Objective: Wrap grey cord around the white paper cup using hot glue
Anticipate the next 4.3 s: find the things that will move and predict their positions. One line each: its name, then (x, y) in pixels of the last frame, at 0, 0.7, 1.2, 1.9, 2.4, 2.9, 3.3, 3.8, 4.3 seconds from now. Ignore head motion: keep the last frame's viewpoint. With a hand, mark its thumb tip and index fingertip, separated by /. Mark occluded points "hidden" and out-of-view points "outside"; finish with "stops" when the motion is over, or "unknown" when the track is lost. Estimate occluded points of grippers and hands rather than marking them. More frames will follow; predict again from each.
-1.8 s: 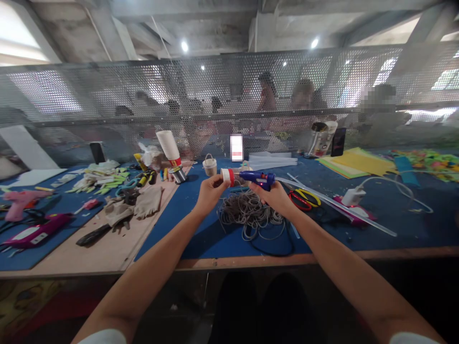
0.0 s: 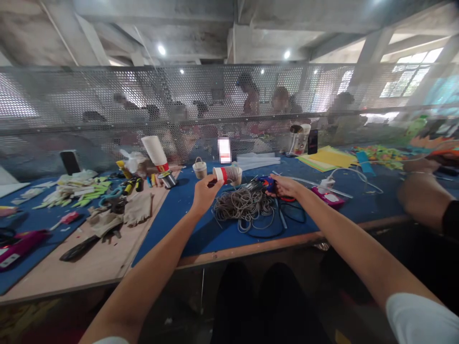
white paper cup with red band: (224, 176) (222, 175) (231, 181) (235, 185) stops
left hand: (223, 181)/(223, 181) (221, 180)/(222, 179) (229, 184)/(229, 186) (233, 187)/(233, 190) (234, 188)/(234, 190) stops
right hand: (271, 173)/(267, 181) (232, 188)/(234, 186) (241, 174)/(241, 175) stops

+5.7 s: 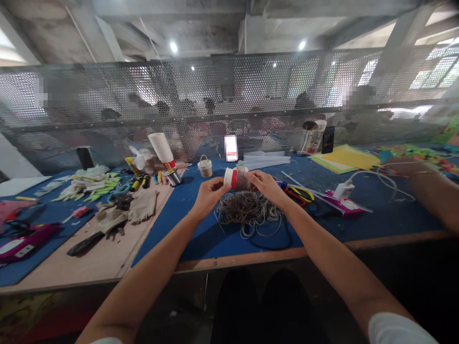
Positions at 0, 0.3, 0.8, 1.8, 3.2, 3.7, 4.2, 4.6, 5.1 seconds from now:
white paper cup with red band: (236, 179) (233, 181) (231, 179) (233, 180) (231, 177) (225, 176) stops
blue hot glue gun: (281, 185) (281, 185) (281, 185) (280, 189) (255, 168) (253, 181) stops
left hand: (232, 186)/(233, 185) (226, 181)/(229, 183) (224, 180)/(225, 184) (225, 181)/(227, 185) (224, 180)/(225, 184) stops
right hand: (247, 174)/(245, 179) (243, 182)/(242, 173) (287, 173)/(286, 175) (276, 184)/(286, 187) (252, 178)/(250, 179) (246, 188)/(249, 189) (245, 190)/(247, 187) (245, 191)/(247, 189) (245, 192)/(248, 193)

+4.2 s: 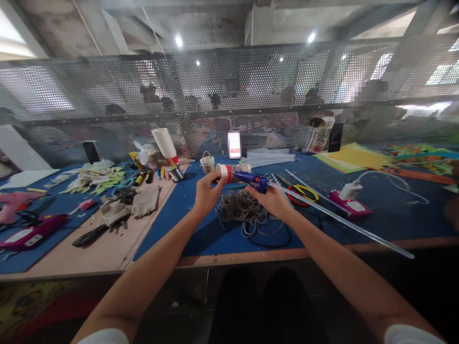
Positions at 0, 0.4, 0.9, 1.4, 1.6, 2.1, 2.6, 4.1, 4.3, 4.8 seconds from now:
blue hot glue gun: (254, 181) (253, 182) (253, 183) (252, 182) (253, 183) (255, 181) (258, 179) (262, 175) stops
right hand: (248, 188)/(250, 185) (247, 189)/(250, 187) (247, 190)/(250, 190) (247, 190)/(250, 191) (247, 190)/(250, 190) (249, 188)/(251, 189) (250, 186)/(252, 189) (253, 182)/(260, 194) stops

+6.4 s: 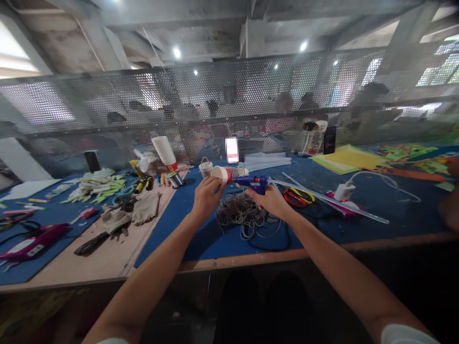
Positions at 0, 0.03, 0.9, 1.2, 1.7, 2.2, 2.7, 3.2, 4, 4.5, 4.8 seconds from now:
white paper cup with red band: (224, 176) (224, 176) (227, 180) (227, 180) (227, 179) (231, 181) (233, 182) (236, 188) stops
blue hot glue gun: (255, 183) (255, 183) (273, 183) (287, 191) (289, 198) (288, 197) (292, 195) stops
left hand: (224, 184)/(225, 186) (224, 184)/(224, 186) (220, 181)/(223, 184) (220, 180)/(223, 183) (221, 181)/(224, 184) (224, 183)/(226, 185) (225, 183)/(228, 184) (229, 186)/(231, 188) (231, 189)/(233, 192) stops
right hand: (247, 190)/(256, 202) (247, 191)/(256, 202) (266, 184)/(270, 193) (284, 187)/(284, 192) (287, 189)/(286, 196) (284, 186)/(290, 193) (247, 178)/(241, 177) (249, 177)/(249, 179) (242, 169)/(244, 170) (245, 169)/(247, 170) (246, 170)/(248, 171)

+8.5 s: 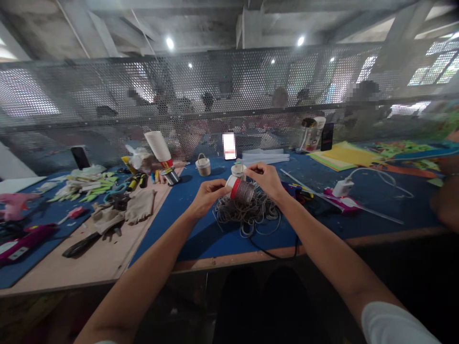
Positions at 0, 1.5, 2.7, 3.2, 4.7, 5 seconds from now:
white paper cup with red band: (239, 188) (233, 177) (234, 186) stops
left hand: (232, 189)/(231, 194) (225, 181)/(228, 181) (227, 183)/(230, 185) (230, 185)/(231, 188) stops
right hand: (245, 171)/(246, 172) (253, 163)/(249, 171) (242, 179)/(239, 177) stops

